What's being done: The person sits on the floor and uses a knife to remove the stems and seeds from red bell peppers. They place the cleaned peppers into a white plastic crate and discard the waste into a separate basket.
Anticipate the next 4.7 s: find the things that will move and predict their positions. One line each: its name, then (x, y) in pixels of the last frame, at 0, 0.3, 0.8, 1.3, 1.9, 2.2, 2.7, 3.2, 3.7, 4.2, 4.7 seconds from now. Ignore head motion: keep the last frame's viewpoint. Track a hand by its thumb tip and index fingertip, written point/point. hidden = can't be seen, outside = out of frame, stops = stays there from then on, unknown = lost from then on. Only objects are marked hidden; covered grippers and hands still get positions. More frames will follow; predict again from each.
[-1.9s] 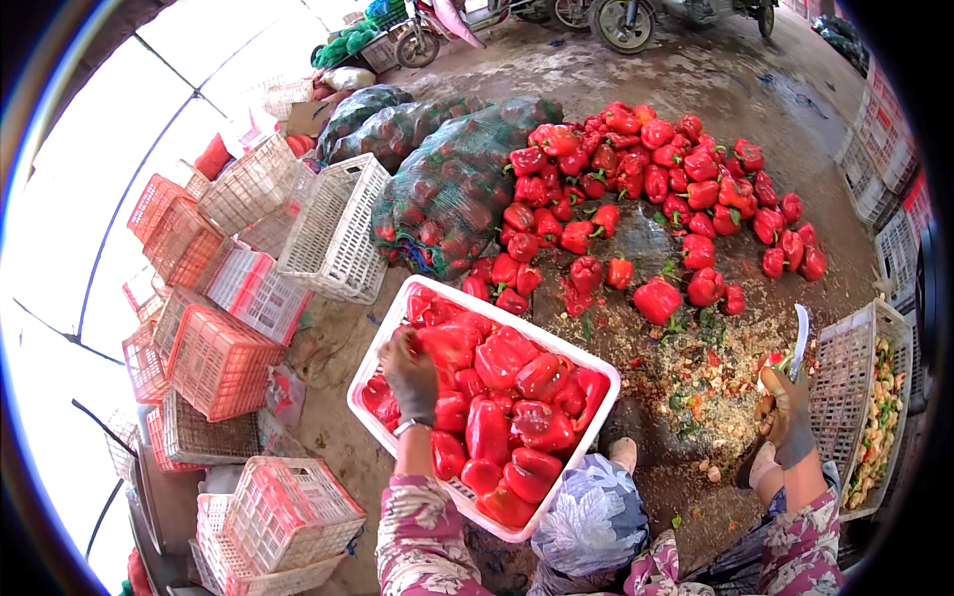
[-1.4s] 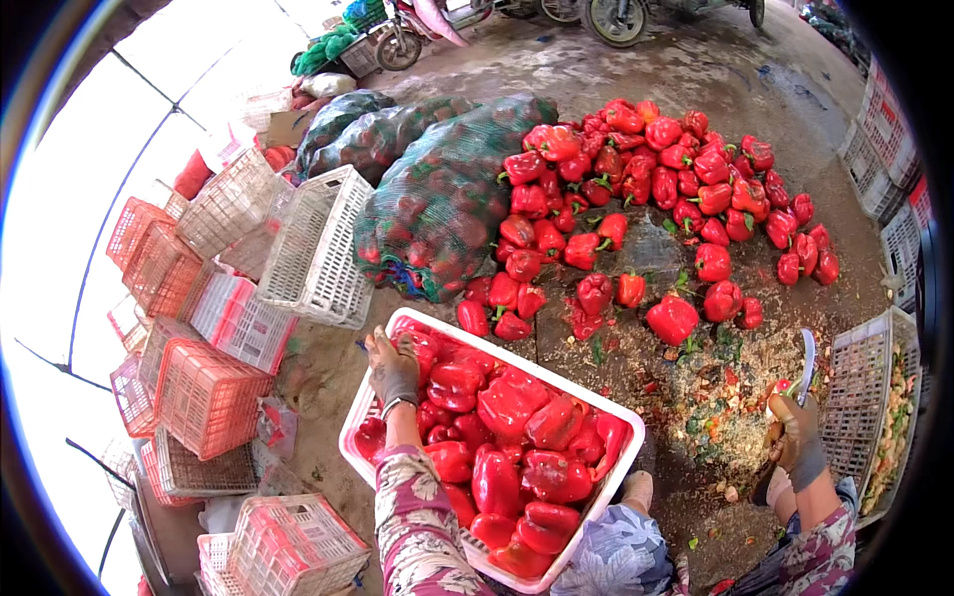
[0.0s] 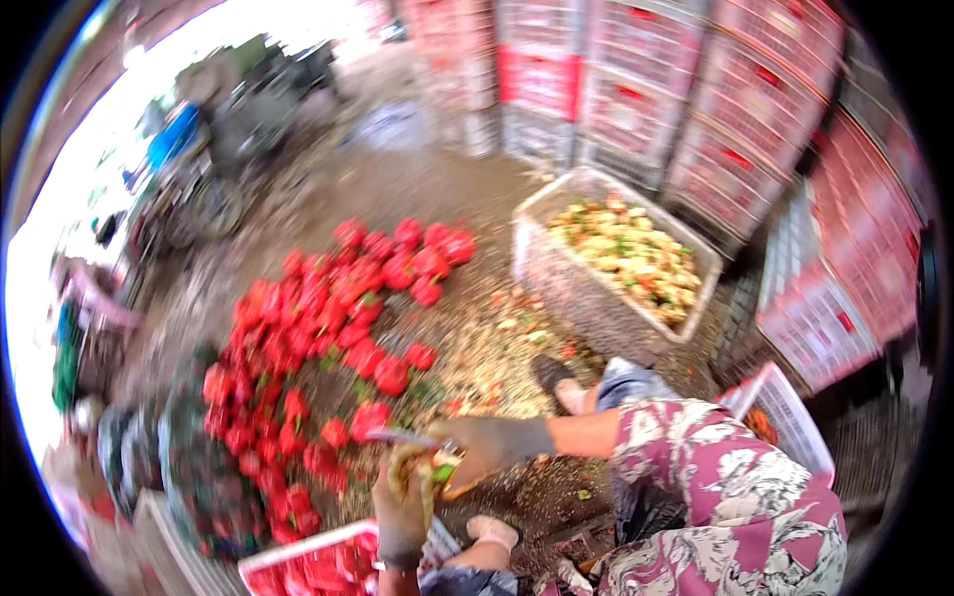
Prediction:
curved knife: (405, 437) (455, 429) (622, 217) (540, 305) (571, 308) (547, 324) (477, 407) (487, 421) (469, 384) (485, 380) (498, 368)
large red bell pepper: (370, 422) (370, 422) (370, 422) (370, 422) (388, 427) (413, 443) (432, 417) (435, 410) (459, 431) (492, 446) (474, 438)
pepper core with stem: (440, 466) (482, 454) (614, 235) hidden hidden hidden hidden hidden hidden hidden hidden
left hand: (419, 464)/(422, 453) (475, 450)/(471, 433) (295, 505)/(311, 511) (363, 467)/(342, 441) (392, 437)/(375, 415) (422, 439)/(384, 437) (461, 422)/(402, 395) (453, 410)/(393, 395) (470, 429)/(421, 411) (501, 442)/(452, 415) (446, 420)/(429, 412)
right hand: (455, 493)/(437, 452) (503, 478)/(476, 440) (602, 242)/(609, 224) (541, 340)/(537, 342) (557, 357)/(556, 353) (536, 372)/(536, 369) (491, 441)/(490, 440) (509, 447)/(508, 443) (495, 431)/(469, 374) (519, 428)/(489, 392) (518, 425)/(493, 391)

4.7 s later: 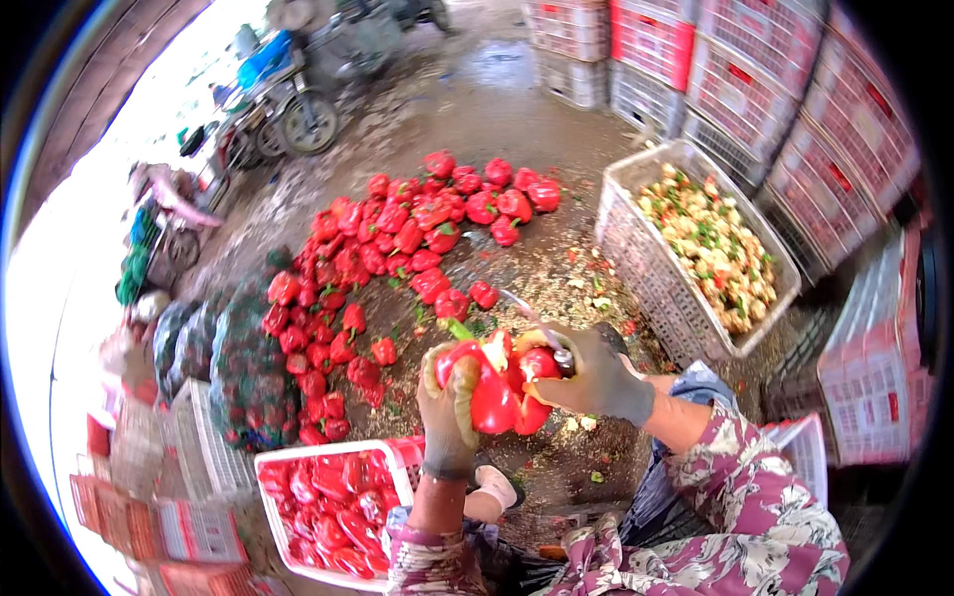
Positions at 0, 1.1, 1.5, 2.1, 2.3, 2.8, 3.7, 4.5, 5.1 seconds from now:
curved knife: (537, 323) (438, 409) (403, 376) (435, 324) (473, 326) (509, 343) (501, 351) (523, 337) (719, 213)
large red bell pepper: (493, 386) (298, 417) (238, 467) (403, 398) (452, 394) (506, 401) (497, 402) (510, 379) (467, 391)
left hand: (471, 360)/(461, 348) (271, 420)/(285, 392) (237, 494)/(235, 445) (463, 432)/(380, 353) (460, 423)/(429, 350) (503, 378)/(501, 355) (475, 376)/(485, 351) (505, 356)/(483, 331) (394, 373)/(449, 339)
right hand: (539, 386)/(525, 345) (394, 435)/(389, 415) (387, 426)/(390, 396) (437, 372)/(430, 363) (475, 392)/(459, 367) (509, 419)/(501, 399) (507, 423)/(500, 396) (518, 404)/(513, 378) (679, 239)/(698, 200)

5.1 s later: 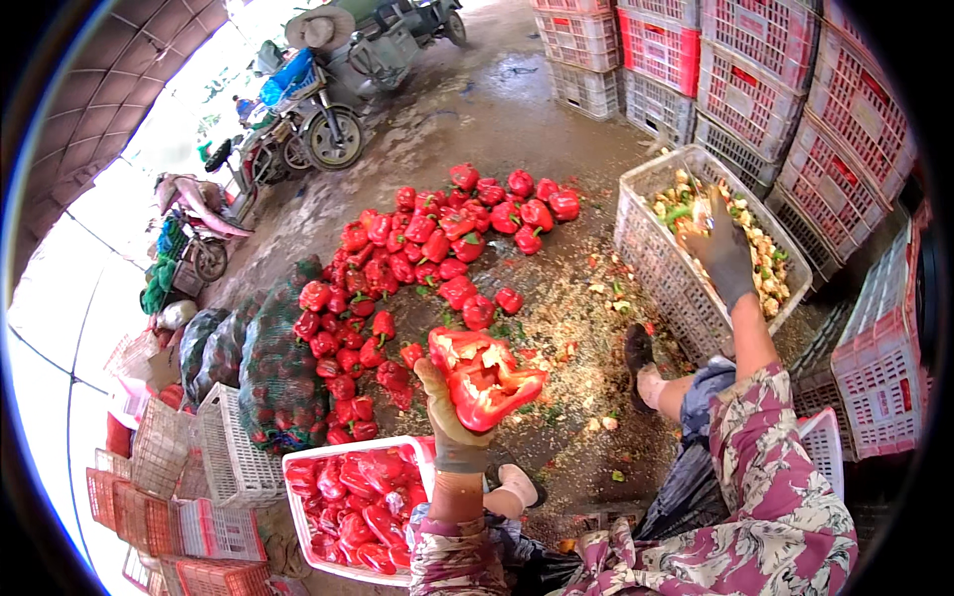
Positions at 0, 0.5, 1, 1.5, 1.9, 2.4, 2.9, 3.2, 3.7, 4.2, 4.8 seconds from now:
curved knife: (713, 209) (541, 332) (470, 331) (495, 318) (469, 333) (464, 330) (506, 310) (492, 319) (502, 315) (529, 307) (607, 289)
large red bell pepper: (483, 378) (486, 369) (338, 455) (305, 535) (318, 550) (317, 547) (317, 551) (319, 550) (311, 546) hidden hidden
left hand: (417, 367)/(467, 337) (481, 334)/(470, 319) (319, 435)/(322, 421) (307, 531)/(295, 543) (333, 535)/(314, 534) (329, 531)/(305, 533) (336, 535)/(315, 527) (338, 537)/(316, 527) (327, 513)/(307, 506) (396, 461)/(361, 461) (425, 361)/(410, 345)
right hand: (677, 236)/(693, 198) (536, 371)/(531, 361) (465, 371)/(466, 361) (487, 352)/(494, 347) (465, 366)/(475, 360) (463, 362)/(470, 356) (496, 342)/(503, 339) (488, 352)/(493, 348) (490, 348)/(497, 346) (512, 346)/(517, 341) (583, 328)/(582, 328)

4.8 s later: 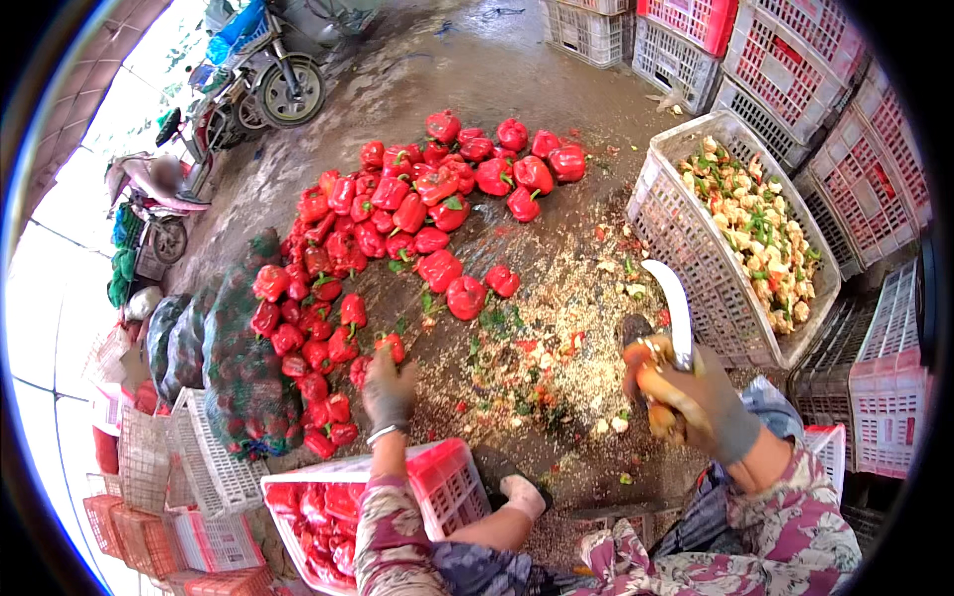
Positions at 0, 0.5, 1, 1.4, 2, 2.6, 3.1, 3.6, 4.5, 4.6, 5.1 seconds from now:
curved knife: (675, 313) (708, 319) (682, 335) (592, 370) (591, 403) (594, 406) (592, 412) (576, 410) (565, 446) (571, 449) (615, 381)
round red bell pepper: (467, 297) (466, 303) (459, 342) (508, 346) (548, 413) (546, 436) (575, 478) (579, 481) (581, 502) (586, 516) (536, 472)
left hand: (414, 365)/(395, 345) (477, 316)/(453, 296) (476, 351)/(436, 335) (531, 376)/(476, 326) (565, 433)/(512, 401) (570, 463)/(506, 404) (592, 510)/(551, 443) (599, 521)/(561, 444) (592, 536)/(569, 468) (592, 552)/(570, 477) (559, 504)/(496, 436)
right hand: (644, 370)/(635, 360) (670, 386)/(661, 366) (649, 391)/(641, 377) (597, 417)/(590, 402) (600, 444)/(594, 428) (573, 466)/(568, 367) (609, 494)/(577, 414) (605, 483)/(576, 426) (598, 488)/(577, 446) (608, 498)/(584, 458) (606, 458)/(593, 407)

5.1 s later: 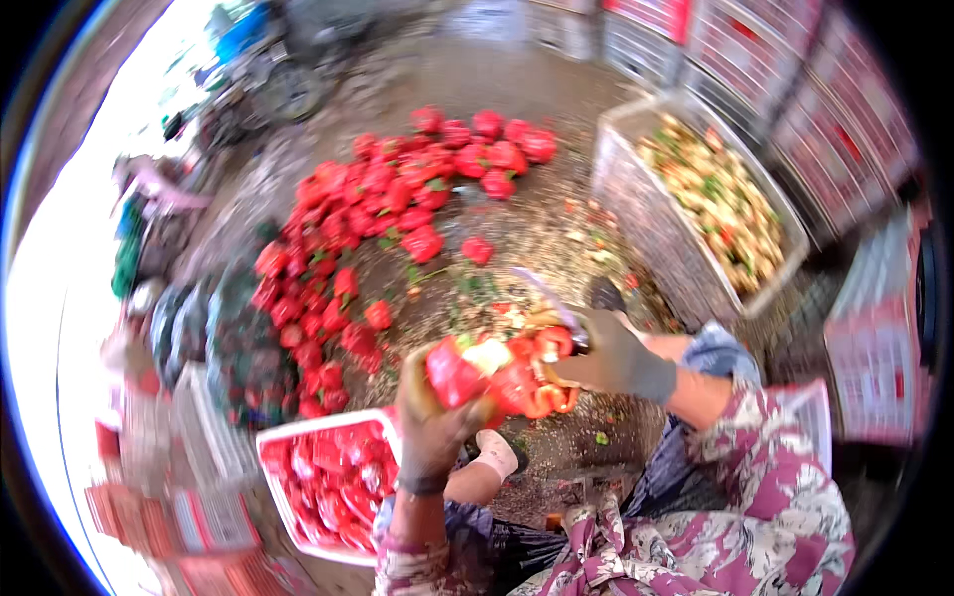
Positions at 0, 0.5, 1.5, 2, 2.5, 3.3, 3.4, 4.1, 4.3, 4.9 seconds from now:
curved knife: (552, 302) (505, 288) (523, 282) (509, 314) (511, 306) (495, 316) (503, 312) (522, 298) (490, 325) (504, 301)
round red bell pepper: (480, 374) (302, 374) (505, 358) (504, 378) (499, 373) (503, 381) (503, 380) (506, 382) (497, 388) (505, 361)
left hand: (498, 400)/(448, 347) (293, 374)/(285, 363) (515, 378)/(460, 313) (515, 369)/(489, 323) (497, 353)/(494, 339) (502, 361)/(497, 346) (498, 360)/(499, 350) (484, 360)/(485, 345) (498, 362)/(493, 348) (499, 340)/(488, 337)
right hand: (548, 372)/(535, 329) (478, 330)/(482, 330) (503, 362)/(503, 324) (505, 402)/(487, 345) (503, 393)/(508, 327) (496, 403)/(500, 349) (496, 397)/(504, 339) (521, 371)/(502, 348) (511, 402)/(501, 384) (511, 371)/(516, 337)

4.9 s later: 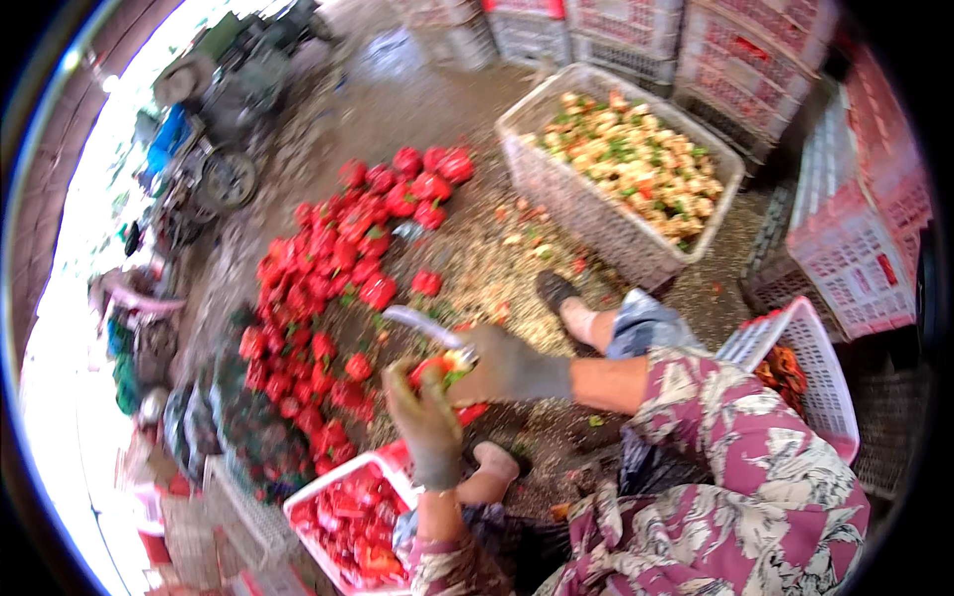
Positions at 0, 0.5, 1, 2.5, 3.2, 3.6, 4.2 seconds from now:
curved knife: (428, 329) (432, 329) (460, 333) (450, 331) (469, 288) (441, 355) (436, 288)
round red bell pepper: (444, 381) (458, 404) (462, 409) (472, 386) (414, 414) (441, 393) (426, 370)
left hand: (430, 366)/(423, 365) (433, 382)/(438, 377) (435, 382)/(444, 380) (434, 356)/(443, 359) (369, 420)/(379, 378) (413, 368)/(411, 366) (382, 357)/(370, 371)
right hand: (452, 389)/(452, 357) (456, 398)/(473, 385) (502, 399)/(486, 379) (463, 391)/(471, 375) (486, 315)/(477, 295) (454, 409)/(446, 402) (448, 337)/(445, 333)

